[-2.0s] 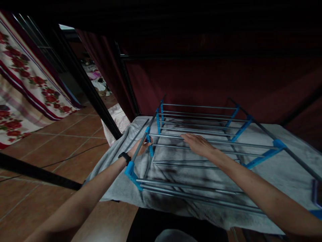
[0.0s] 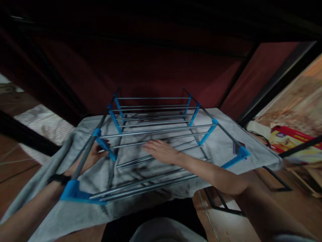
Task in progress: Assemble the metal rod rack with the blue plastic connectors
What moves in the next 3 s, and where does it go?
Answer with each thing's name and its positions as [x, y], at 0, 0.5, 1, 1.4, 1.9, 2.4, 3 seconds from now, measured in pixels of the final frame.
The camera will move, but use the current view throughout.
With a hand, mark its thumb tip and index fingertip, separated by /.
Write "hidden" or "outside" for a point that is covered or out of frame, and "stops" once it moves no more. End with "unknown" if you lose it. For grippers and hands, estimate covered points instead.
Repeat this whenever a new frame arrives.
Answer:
metal rod rack with blue connectors: [157, 132] [164, 134] [164, 133] [164, 134] [158, 131] stops
left hand: [113, 151]/[110, 145] [118, 150]/[115, 152] [117, 146]/[115, 153] [115, 144]/[115, 153] unknown
right hand: [153, 152]/[144, 150] [146, 144]/[145, 145] [144, 145]/[146, 146] [144, 145]/[145, 145] [159, 160]/[157, 160] [184, 162]/[179, 160] [218, 165]/[211, 163]

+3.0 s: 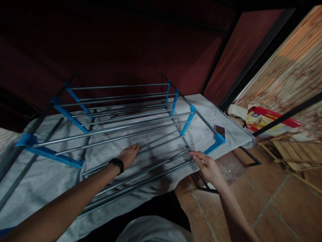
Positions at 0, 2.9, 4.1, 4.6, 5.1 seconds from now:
metal rod rack with blue connectors: [133, 126] hidden [136, 129] [141, 129] [141, 129]
left hand: [133, 153]/[141, 149] [144, 149]/[151, 146] [144, 152]/[152, 146] [144, 152]/[150, 149] outside

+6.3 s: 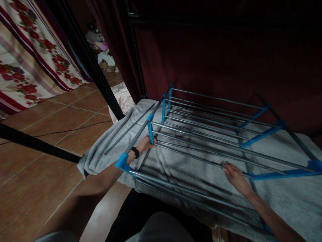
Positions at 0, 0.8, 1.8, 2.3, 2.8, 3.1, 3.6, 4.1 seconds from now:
metal rod rack with blue connectors: [208, 140] [207, 140] [201, 135] [201, 135] [203, 138] [204, 138] [199, 138] [197, 134]

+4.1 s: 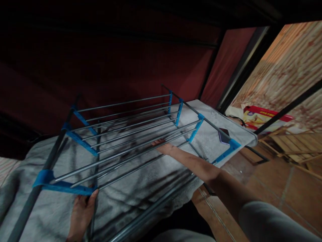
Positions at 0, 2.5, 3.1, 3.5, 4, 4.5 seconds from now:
metal rod rack with blue connectors: [141, 142] hidden [149, 143] stops
thin metal rod: [146, 151] [149, 164] [152, 161] [153, 160] [149, 163] [149, 162]
right hand: [154, 151]/[152, 147] [157, 161]/[160, 157] [158, 157]/[160, 155] [159, 157]/[161, 155] [149, 165]/[145, 161] [110, 185]/[93, 186]

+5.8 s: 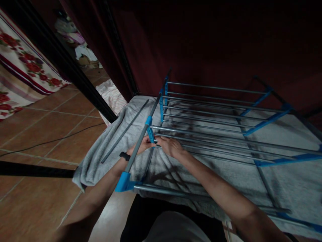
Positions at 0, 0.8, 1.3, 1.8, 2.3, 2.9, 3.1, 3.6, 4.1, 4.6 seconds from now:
metal rod rack with blue connectors: [211, 136] [211, 136] [210, 136] [207, 135] [200, 129] [204, 129] [207, 131] [209, 132] [211, 132] [213, 132]
thin metal rod: [212, 145] [212, 145] [212, 145] [212, 145] [212, 145] [216, 144] [220, 146] [220, 147] [221, 148] [223, 149]
thin metal rod: [209, 151] [212, 153] [211, 152] [210, 151] [213, 150] [218, 154] stops
left hand: [157, 146]/[158, 143] [160, 145]/[159, 144] [160, 145]/[160, 144] [161, 145]/[159, 145] [161, 144]/[158, 142] [162, 140]/[161, 138] [161, 138]/[157, 132] stops
right hand: [158, 144]/[154, 141] [160, 144]/[154, 140] [158, 146]/[154, 141] [158, 145]/[156, 142] [162, 146]/[157, 143] [179, 138]/[171, 136] [176, 140]/[169, 135] [155, 138]/[157, 134] [154, 138]/[157, 137] [158, 137]/[158, 137]

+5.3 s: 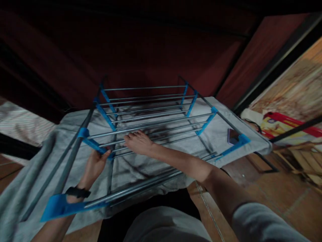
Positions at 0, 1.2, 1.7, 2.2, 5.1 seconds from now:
metal rod rack with blue connectors: [152, 125] [159, 125] hidden hidden [154, 126]
thin metal rod: [157, 145] [157, 145] [157, 145] [157, 145] [154, 150]
left hand: [111, 149]/[108, 147] [54, 170]/[47, 167] unknown
right hand: [123, 144]/[126, 141] [202, 140]/[203, 142] unknown

